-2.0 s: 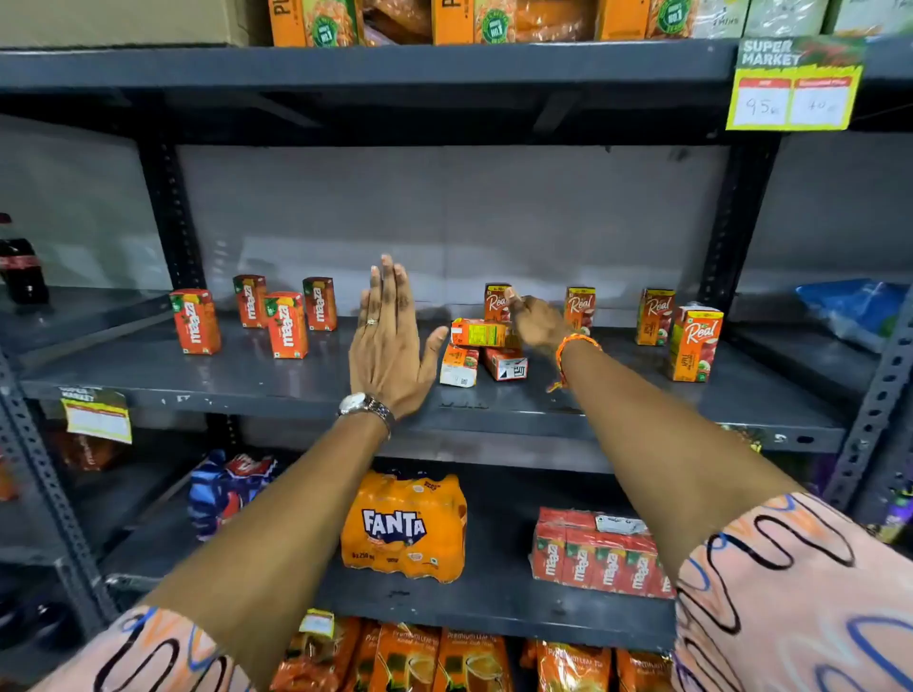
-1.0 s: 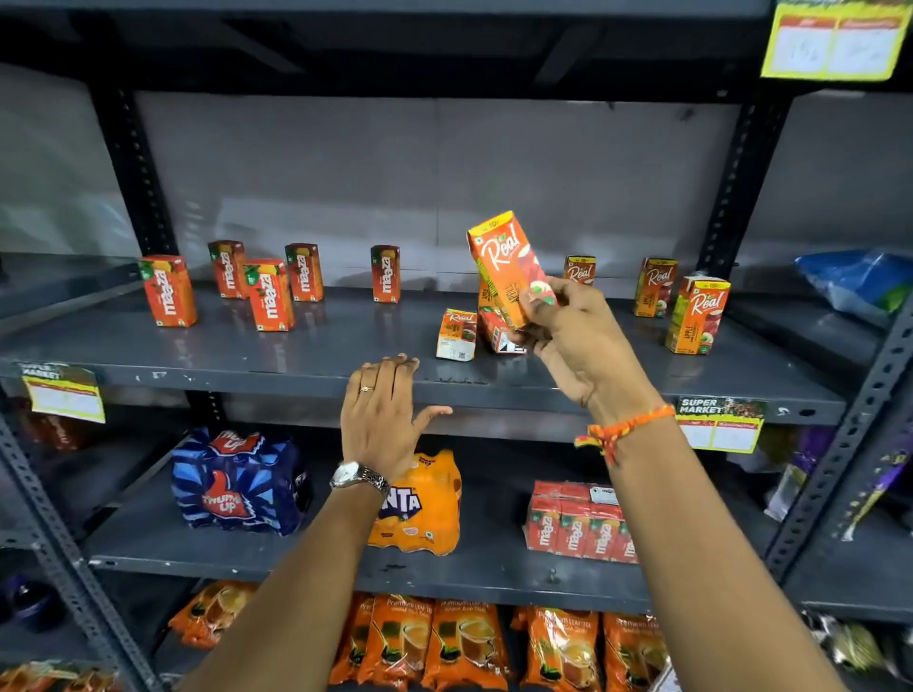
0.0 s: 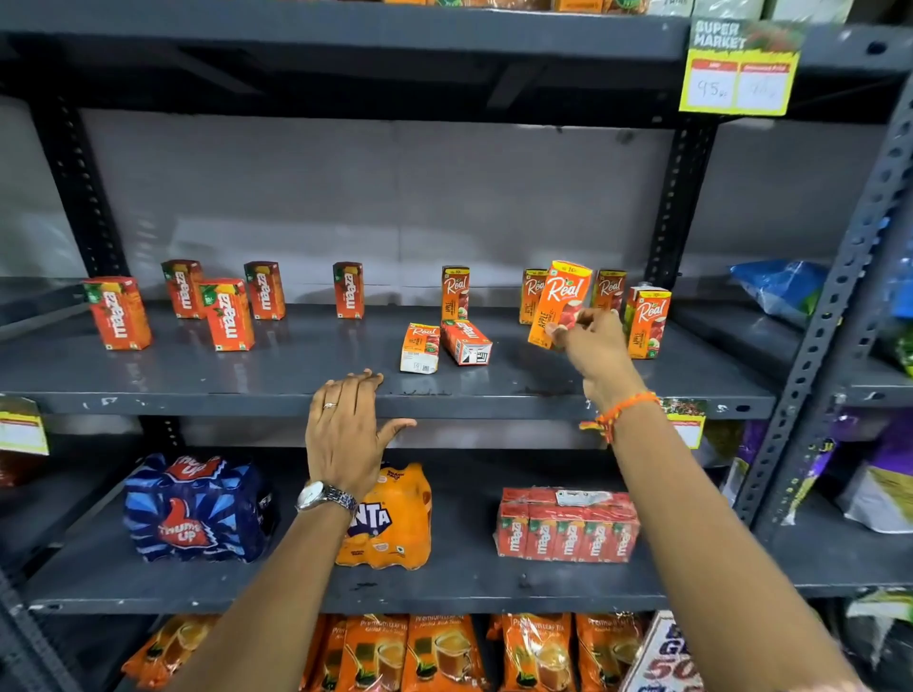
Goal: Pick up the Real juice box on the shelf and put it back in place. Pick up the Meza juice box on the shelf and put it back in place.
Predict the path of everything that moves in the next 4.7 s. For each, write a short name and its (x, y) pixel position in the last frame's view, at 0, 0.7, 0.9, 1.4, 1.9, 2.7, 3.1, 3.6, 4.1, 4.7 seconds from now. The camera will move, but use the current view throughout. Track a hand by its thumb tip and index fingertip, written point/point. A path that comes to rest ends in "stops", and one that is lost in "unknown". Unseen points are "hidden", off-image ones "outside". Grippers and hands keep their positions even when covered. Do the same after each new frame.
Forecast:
red Maaza juice box: (466, 342) (466, 342) (466, 342) (458, 340) (453, 343) (485, 255) (512, 254) (429, 280) (318, 311) (316, 316)
left hand: (410, 413)/(370, 384) (410, 412)/(372, 382) (410, 414)/(370, 383) (410, 414)/(372, 381) (408, 414)/(372, 381) (408, 414)/(371, 381) (408, 416)/(371, 382) (293, 415)/(256, 374) (258, 414)/(230, 381) (258, 412)/(230, 380)
right hand: (546, 325)/(556, 320) (547, 344)/(566, 337) (547, 321)/(572, 315) (450, 335)/(474, 353) (459, 337)/(471, 332) (487, 310)/(486, 285) (513, 312)/(515, 283) (418, 326)/(420, 304) (306, 336)/(323, 325) (318, 326)/(324, 316)

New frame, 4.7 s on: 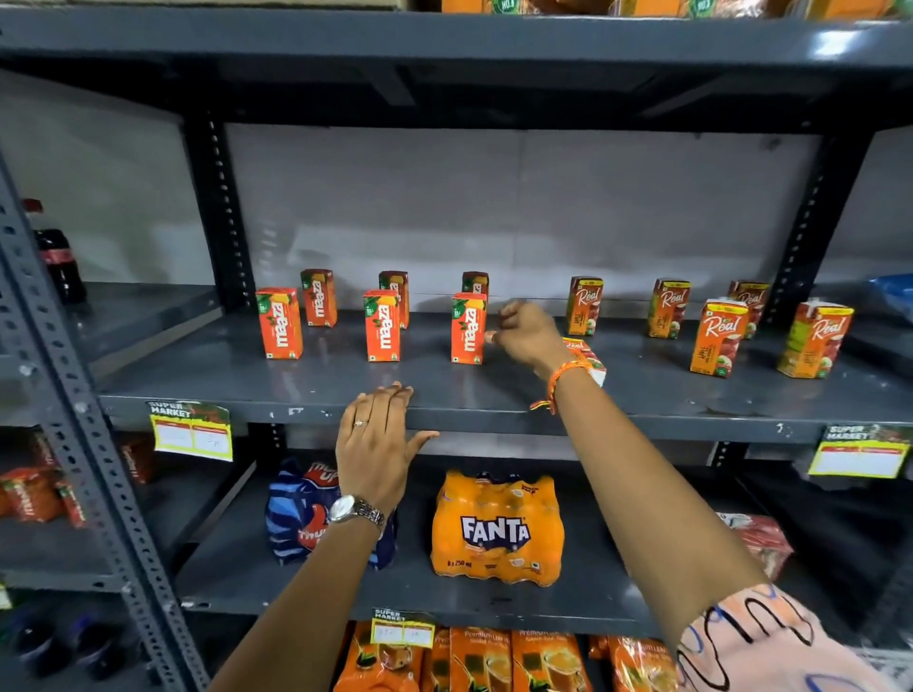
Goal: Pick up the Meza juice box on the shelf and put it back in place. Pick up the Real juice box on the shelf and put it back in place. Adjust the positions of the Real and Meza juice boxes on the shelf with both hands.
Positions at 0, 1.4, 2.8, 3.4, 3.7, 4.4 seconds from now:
orange Real juice box: (586, 358) (582, 284) (614, 335) stops
left hand: (432, 425)/(398, 392) (431, 426)/(398, 392) (547, 432)/(511, 395) (592, 365)/(564, 349) (612, 365)/(601, 357) (621, 362)/(597, 351)
right hand: (484, 340)/(490, 329) (606, 298)/(588, 288) (616, 355)/(620, 341) (718, 369)/(733, 349) (720, 368)/(742, 352) (729, 357)/(732, 345)

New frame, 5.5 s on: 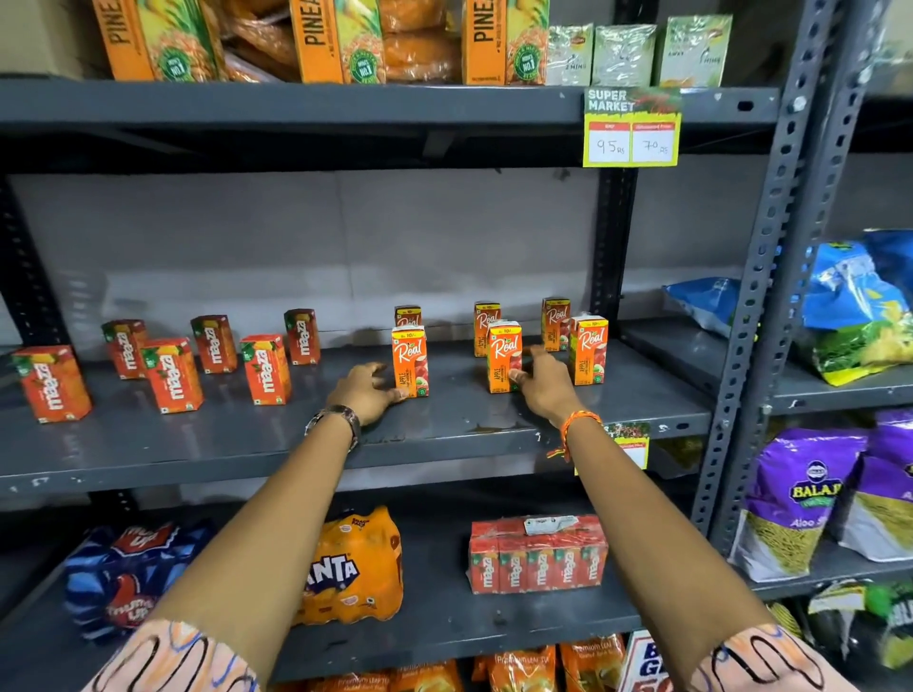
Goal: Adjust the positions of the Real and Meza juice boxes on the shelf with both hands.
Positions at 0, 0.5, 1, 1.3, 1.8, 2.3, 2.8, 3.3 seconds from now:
left hand: (409, 393)/(387, 372) (395, 448)/(359, 422) (397, 446)/(360, 416) (372, 445)/(364, 423) (130, 417)/(137, 400) (160, 412)/(160, 383) stops
right hand: (515, 375)/(522, 357) (552, 362)/(603, 346) (564, 372)/(613, 345) (522, 352)/(590, 305) (261, 410)/(288, 379) (275, 398)/(288, 382) (276, 404)/(295, 390) (275, 403)/(297, 386)

